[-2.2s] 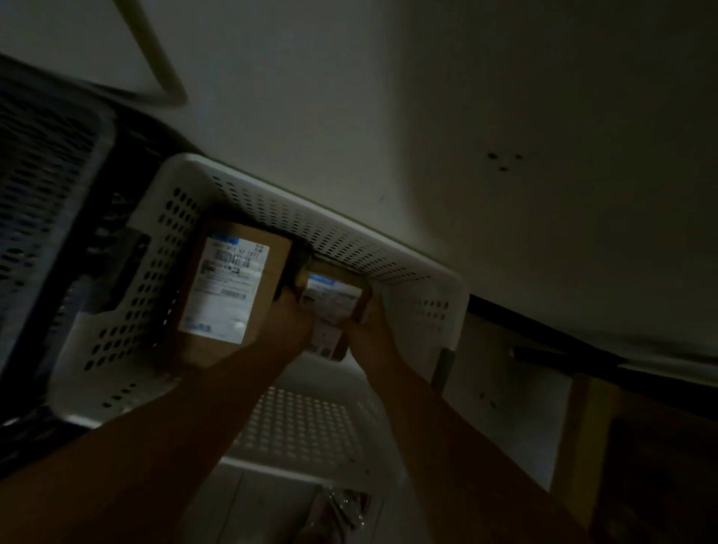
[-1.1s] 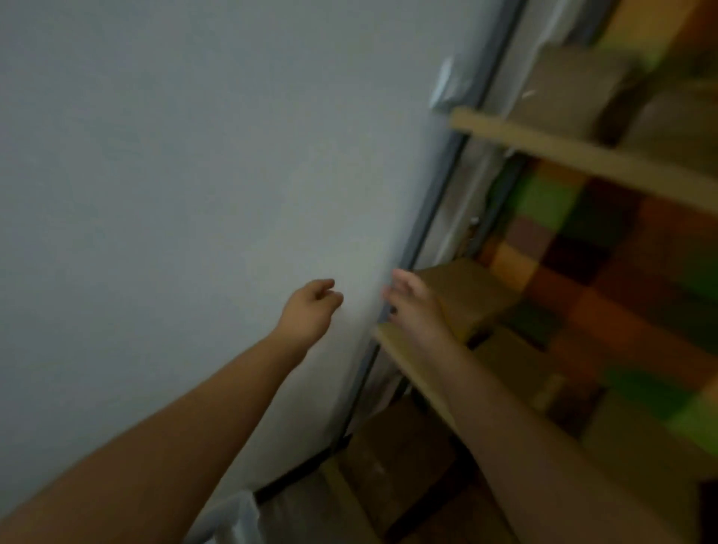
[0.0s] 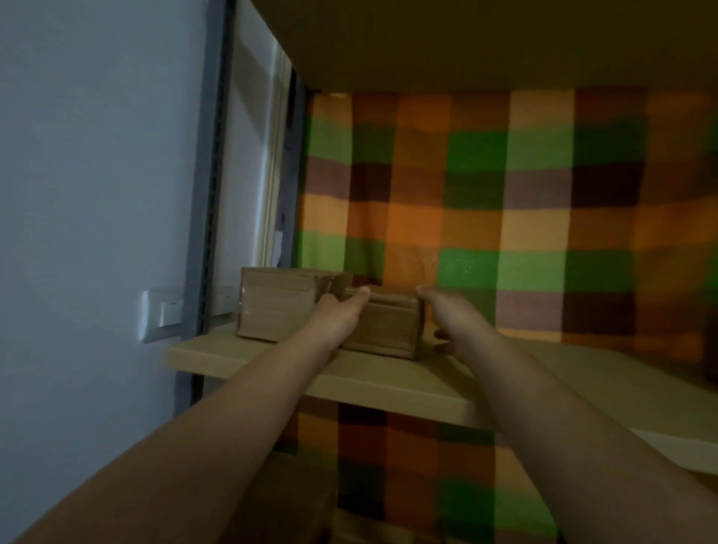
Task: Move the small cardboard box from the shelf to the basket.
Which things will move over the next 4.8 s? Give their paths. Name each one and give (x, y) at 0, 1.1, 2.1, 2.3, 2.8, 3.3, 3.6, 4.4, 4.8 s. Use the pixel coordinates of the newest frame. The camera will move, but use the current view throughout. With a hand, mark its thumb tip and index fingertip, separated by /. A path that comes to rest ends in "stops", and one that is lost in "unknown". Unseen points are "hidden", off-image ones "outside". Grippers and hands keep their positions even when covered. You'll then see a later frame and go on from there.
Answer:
small cardboard box with yellow-marked label: (384, 322) (432, 272) (463, 291) (458, 294) (458, 310) (460, 289) (451, 292) (458, 280) (448, 282)
left hand: (367, 282)/(339, 295) (391, 292)/(376, 269) (475, 316)/(406, 267) (453, 321)/(406, 272) (410, 313)/(417, 292) (421, 309)/(397, 291) (409, 312)/(392, 309) (413, 315)/(393, 286) (396, 302)/(389, 302)
right hand: (417, 284)/(422, 291) (457, 311)/(483, 272) (495, 303)/(489, 280) (486, 322)/(482, 289) (473, 337)/(496, 297) (506, 324)/(534, 263) (510, 320)/(513, 268) (517, 319)/(533, 256) (508, 307)/(523, 257)

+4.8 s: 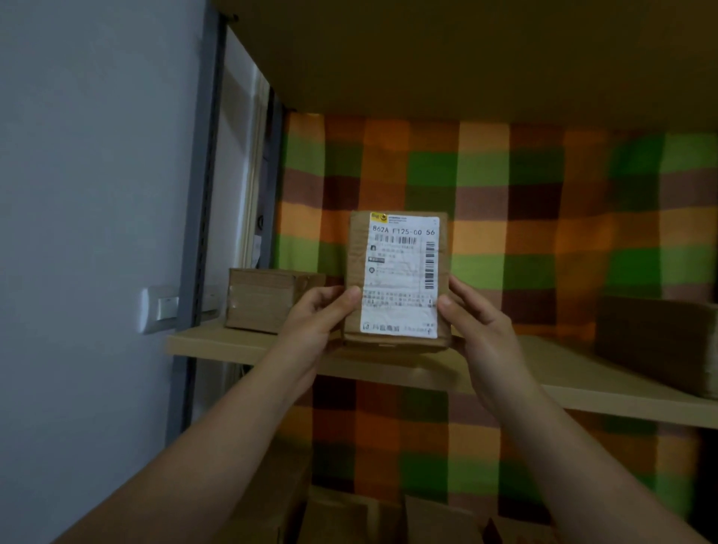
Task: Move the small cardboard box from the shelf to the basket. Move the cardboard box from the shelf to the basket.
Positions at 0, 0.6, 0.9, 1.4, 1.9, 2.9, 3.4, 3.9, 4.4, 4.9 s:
small cardboard box with yellow-marked label: (398, 279) (226, 528) outside hidden hidden outside outside hidden hidden hidden
left hand: (361, 293)/(357, 294) outside unknown
right hand: (437, 296)/(448, 261) outside/(286, 481) outside unknown

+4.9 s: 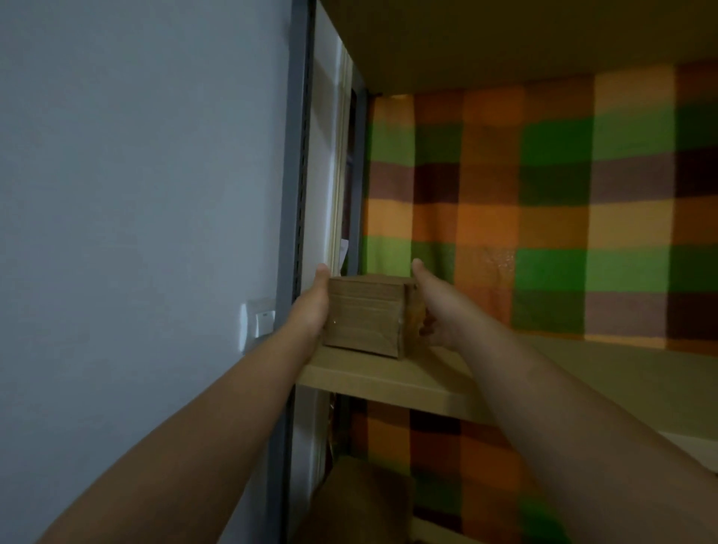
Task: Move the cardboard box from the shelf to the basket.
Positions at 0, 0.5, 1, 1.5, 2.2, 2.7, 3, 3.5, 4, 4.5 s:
medium cardboard box with white shipping label: (370, 315) (396, 293) (426, 262) (443, 271) (440, 280) (437, 279) (440, 280) (458, 277) (443, 281) (446, 279)
left hand: (325, 262)/(334, 292) (361, 260)/(366, 285) (399, 280)/(388, 277) (415, 279)/(381, 266) (431, 311)/(418, 292) (385, 294)/(401, 288) (414, 295)/(368, 277) (440, 307)/(421, 294) (407, 317)/(411, 311) (410, 317)/(411, 308)
right hand: (415, 261)/(418, 288) (421, 278)/(424, 293) (492, 296)/(480, 301) (457, 311)/(478, 287) (483, 314)/(486, 276) (478, 305)/(506, 280) (466, 306)/(481, 290) (491, 315)/(503, 278) (512, 304)/(523, 271) (514, 306)/(520, 268)

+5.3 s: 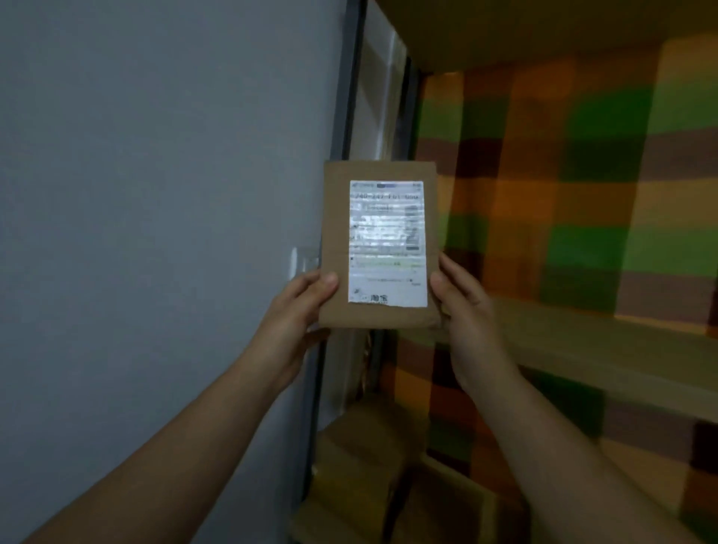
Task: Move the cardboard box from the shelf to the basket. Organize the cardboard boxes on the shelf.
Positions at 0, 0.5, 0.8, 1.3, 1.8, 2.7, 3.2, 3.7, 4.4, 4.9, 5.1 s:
medium cardboard box with white shipping label: (380, 245) outside outside outside outside outside outside outside hidden hidden hidden
left hand: (336, 280)/(341, 279) outside outside outside outside outside outside outside unknown
right hand: (426, 269)/(433, 241) outside outside outside outside outside outside outside unknown

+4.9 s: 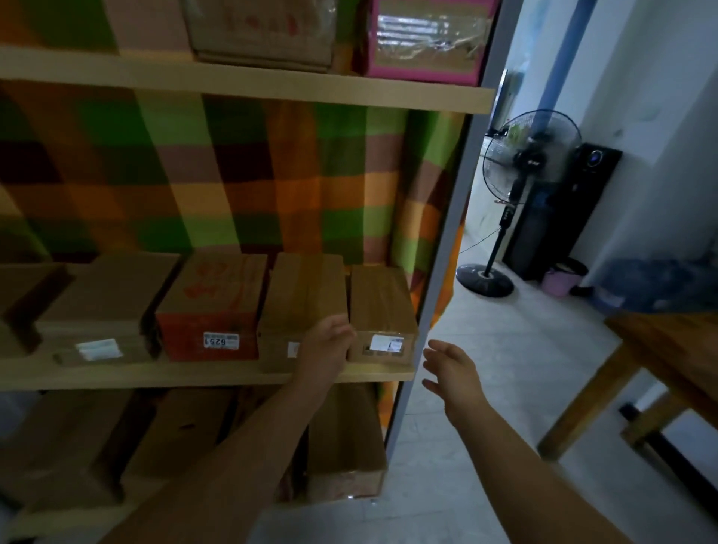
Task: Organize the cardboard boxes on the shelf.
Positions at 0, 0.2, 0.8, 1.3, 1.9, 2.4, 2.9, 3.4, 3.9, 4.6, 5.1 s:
long cardboard box with wraparound label and black print: (380, 312) (380, 312) (384, 307) (385, 294) (365, 243) (365, 244) (371, 250) (367, 244) (375, 240) (365, 243) (374, 247)
left hand: (353, 327)/(348, 311) (363, 307)/(356, 298) (383, 312)/(370, 316) (372, 299)/(347, 299) (349, 260)/(332, 261) (353, 252)/(334, 244) (354, 256)/(330, 237) (378, 242)/(321, 220) (362, 232)/(343, 220) (372, 240)/(329, 213) (349, 250)/(334, 235)
right hand: (427, 350)/(426, 342) (420, 331)/(423, 328) (408, 323)/(408, 333) (404, 314)/(405, 319) (395, 272)/(401, 262) (394, 290)/(391, 260) (386, 270)/(412, 240) (393, 256)/(394, 243) (404, 243)/(378, 237) (374, 245)/(395, 234) (397, 261)/(393, 249)

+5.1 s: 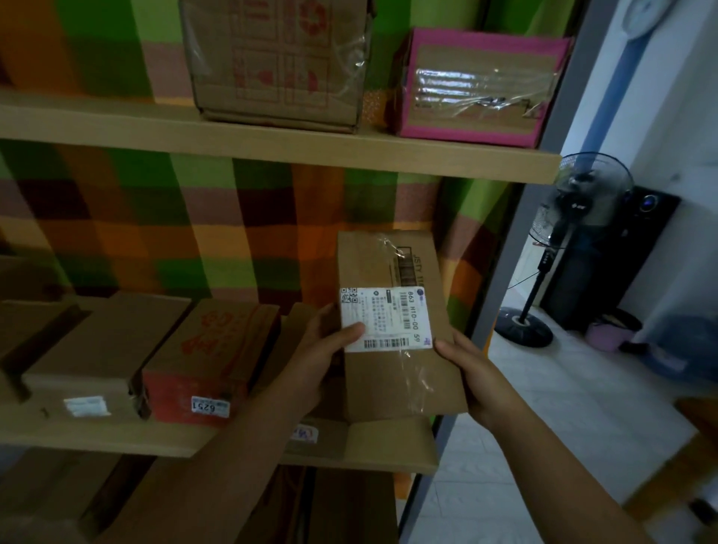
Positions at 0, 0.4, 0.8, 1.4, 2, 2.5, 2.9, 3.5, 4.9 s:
long cardboard box with wraparound label and black print: (397, 324) (395, 337) (406, 345) (413, 338) (413, 357) (398, 385) (394, 381) stops
long brown-taped cardboard box with small sticker: (291, 357) (291, 357) (291, 357) (291, 357) (291, 357) (291, 357) (291, 357) (297, 361) (296, 316)
left hand: (367, 328)/(352, 303) (343, 300)/(343, 288) (361, 288)/(339, 284) (366, 289)/(364, 285) (378, 345)/(380, 326) (373, 374)/(369, 354) (377, 378)/(369, 357) (295, 359)/(290, 356) (274, 318)/(267, 300)
right hand: (425, 344)/(420, 322) (441, 366)/(436, 308) (444, 366)/(425, 344) (454, 366)/(435, 330) (447, 365)/(434, 355) (426, 382)/(424, 386) (410, 389)/(410, 377) (329, 361)/(336, 345) (369, 332)/(356, 331)

